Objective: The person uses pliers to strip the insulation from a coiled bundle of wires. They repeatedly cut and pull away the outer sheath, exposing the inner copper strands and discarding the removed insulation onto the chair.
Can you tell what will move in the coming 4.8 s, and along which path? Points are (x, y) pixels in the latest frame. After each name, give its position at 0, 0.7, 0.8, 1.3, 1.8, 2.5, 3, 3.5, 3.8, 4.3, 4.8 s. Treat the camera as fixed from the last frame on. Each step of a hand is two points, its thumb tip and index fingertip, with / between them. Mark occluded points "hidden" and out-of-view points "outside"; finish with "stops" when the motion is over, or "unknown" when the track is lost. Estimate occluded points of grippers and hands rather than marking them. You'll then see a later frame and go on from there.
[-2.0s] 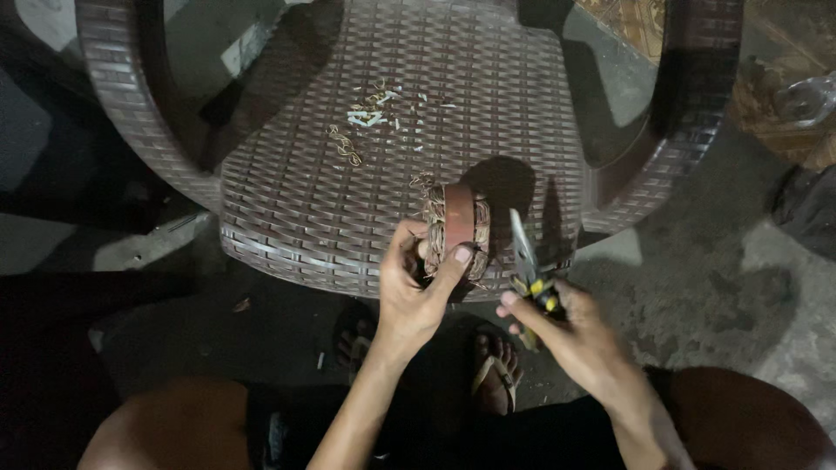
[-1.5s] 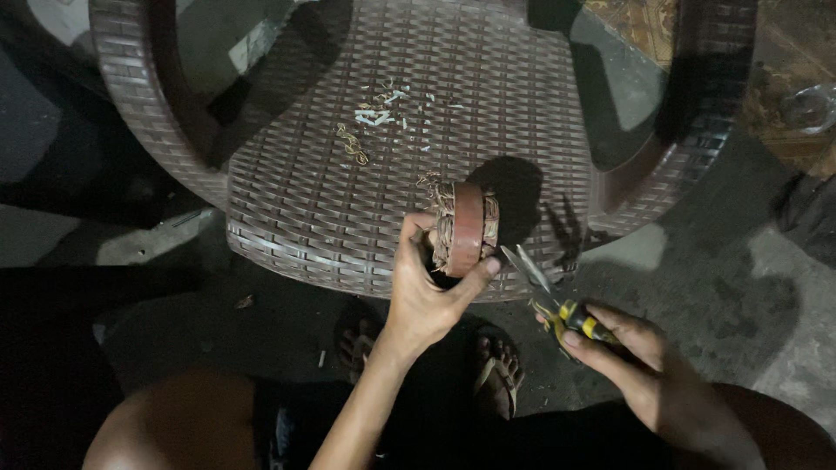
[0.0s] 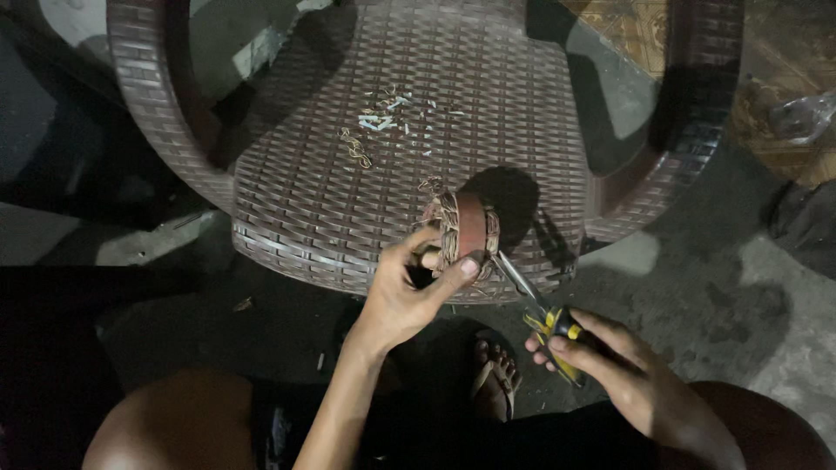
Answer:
copper wire coil with reddish-brown band: (468, 234) (457, 242) (459, 247) (458, 248) (455, 245) (458, 252) (460, 253) (454, 250) (451, 249) (447, 246) (444, 242)
yellow and black needle-nose pliers: (549, 320) (547, 331) (551, 331) (542, 323) (530, 325) (547, 337) (554, 331) (532, 321) (524, 319) (519, 317) (512, 313)
left hand: (473, 268)/(464, 264) (481, 286)/(479, 271) (483, 289)/(481, 272) (485, 291)/(481, 274) (478, 286)/(475, 269) (481, 299)/(477, 277) (486, 303)/(481, 281) (483, 294)/(471, 280) (480, 291)/(470, 277) (475, 287)/(464, 278) (467, 278)/(462, 264)
right hand: (602, 410)/(557, 344) (559, 353)/(552, 325) (548, 358)/(546, 331) (527, 332)/(537, 366) (517, 329)/(520, 361) (541, 358)/(526, 345) (542, 341)/(543, 350) (517, 321)/(528, 357) (518, 318)/(521, 354) (515, 314)/(512, 352) (512, 311)/(508, 349)

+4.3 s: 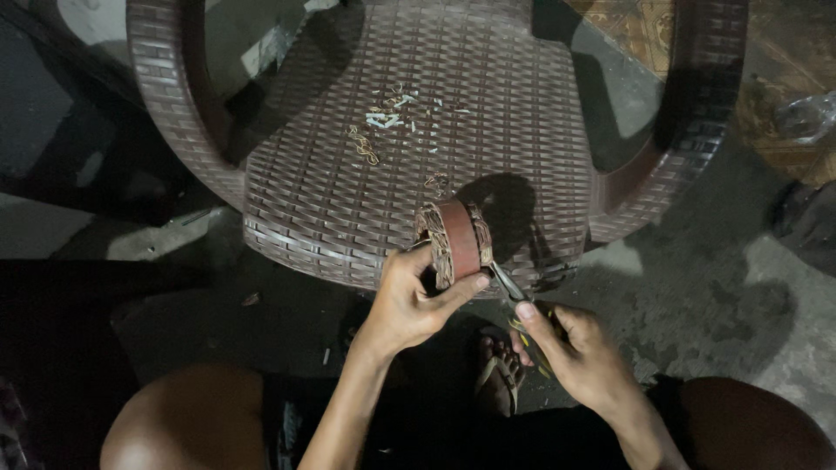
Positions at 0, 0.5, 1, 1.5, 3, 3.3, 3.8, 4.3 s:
copper wire coil with reddish-brown band: (456, 242) (453, 237) (464, 248) (443, 241) (437, 231) (435, 231) (435, 226) (439, 214)
yellow and black needle-nose pliers: (526, 313) (519, 309) (580, 296) (534, 299) (507, 292) (497, 286) (496, 276) (518, 290)
left hand: (483, 282)/(472, 273) (476, 273)/(470, 259) (480, 282)/(479, 266) (435, 240)/(449, 231) (419, 212)/(447, 202) (405, 210)/(442, 202) (401, 211)/(441, 194) (411, 212)/(439, 185)
right hand: (522, 309)/(519, 348) (519, 307)/(515, 345) (585, 297)/(557, 317) (532, 321)/(513, 308) (507, 295)/(492, 317) (506, 284)/(484, 302) (508, 286)/(479, 289) (500, 307)/(525, 288)

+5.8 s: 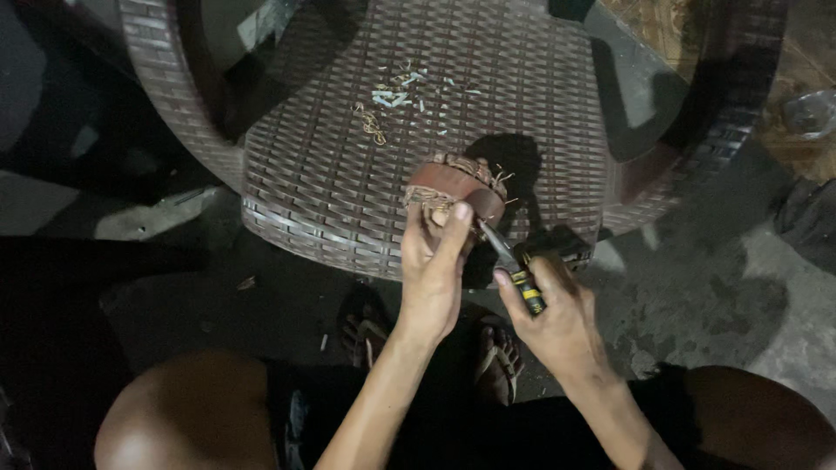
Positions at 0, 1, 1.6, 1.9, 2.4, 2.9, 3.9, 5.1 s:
copper wire coil with reddish-brown band: (456, 193) (457, 193) (455, 195) (460, 191) (460, 194) (477, 204) (468, 224) (458, 235)
yellow and black needle-nose pliers: (517, 272) (508, 275) (514, 275) (518, 274) (533, 269) (547, 277) (546, 290) (538, 284)
left hand: (461, 213)/(449, 181) (452, 205)/(463, 193) (456, 199)/(468, 202) (477, 231)/(484, 200) (477, 232)/(478, 235) (470, 244)/(467, 177) (470, 247)/(437, 183) (429, 214)/(433, 190)
right hand: (498, 273)/(526, 272) (492, 294)/(496, 290) (497, 300)/(504, 302) (502, 296)/(505, 299) (517, 290)/(516, 295) (533, 289)/(538, 274) (553, 314)/(561, 277) (557, 313)/(518, 300)

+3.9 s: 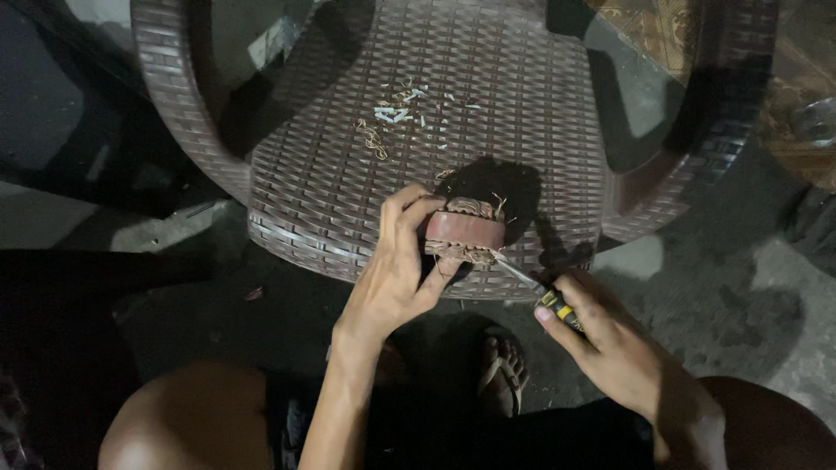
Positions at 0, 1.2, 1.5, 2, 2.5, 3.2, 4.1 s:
copper wire coil with reddish-brown band: (465, 232) (458, 243) (456, 240) (459, 246) (466, 250) (465, 249) (453, 234)
yellow and black needle-nose pliers: (549, 298) (537, 291) (532, 295) (524, 300) (517, 290) (522, 278) (534, 274)
left hand: (468, 255)/(435, 193) (428, 223)/(434, 200) (430, 213)/(436, 204) (434, 208)/(434, 204) (453, 216)/(439, 203) (453, 215)/(439, 200) (413, 191)/(437, 212)
right hand: (555, 321)/(563, 284) (556, 319)/(518, 307) (539, 318)/(515, 321) (535, 315)/(508, 322) (535, 300)/(507, 314) (528, 281)/(520, 316) (541, 285)/(517, 296)

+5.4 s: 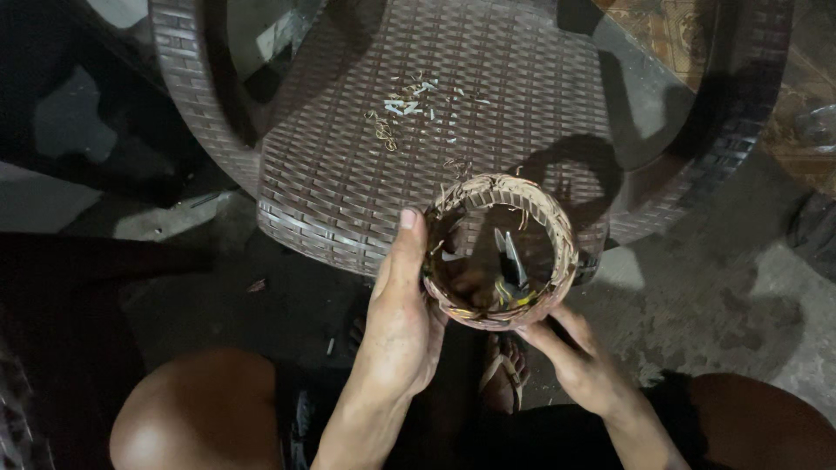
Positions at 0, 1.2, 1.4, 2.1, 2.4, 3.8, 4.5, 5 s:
copper wire coil with reddish-brown band: (499, 251) (512, 255) (520, 258) (489, 234) (468, 228) (543, 272) (489, 265) (478, 260)
yellow and black needle-nose pliers: (515, 286) (517, 287) (524, 290) (534, 294) (540, 281) (634, 235) (579, 260) (539, 304)
left hand: (404, 214)/(476, 214) (418, 231)/(480, 222) (425, 218)/(502, 226) (437, 240)/(488, 231) (449, 242)/(481, 234) (438, 214)/(462, 219) (426, 214)/(469, 251) (408, 219)/(453, 260)
right hand: (527, 347)/(518, 324) (548, 331)/(511, 311) (554, 323)/(511, 319) (555, 312)/(528, 331) (549, 303)/(516, 295) (581, 273)/(611, 285) (567, 284)/(557, 292) (565, 314)/(519, 332)

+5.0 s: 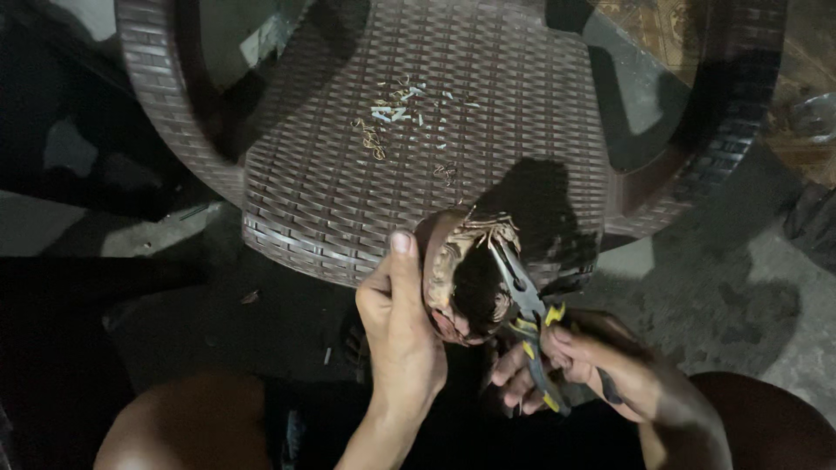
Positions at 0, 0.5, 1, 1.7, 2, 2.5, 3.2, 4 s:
copper wire coil with reddish-brown band: (466, 275) (470, 279) (459, 277) (459, 285) (449, 286) (449, 298) (432, 266) (439, 275)
yellow and black needle-nose pliers: (533, 313) (537, 316) (520, 306) (525, 317) (517, 314) (541, 344) (539, 295) (534, 304)
left hand: (393, 236)/(441, 275) (401, 251)/(452, 269) (394, 254)/(442, 274) (397, 252)/(440, 279) (375, 241)/(413, 284) (434, 285)/(432, 321) (466, 314)/(455, 309) (472, 328)/(465, 333)
right hand: (559, 325)/(513, 342) (560, 326)/(518, 339) (538, 314)/(512, 337) (545, 322)/(513, 339) (541, 310)/(524, 349) (577, 377)/(535, 345) (539, 335)/(561, 309) (537, 332)/(558, 305)

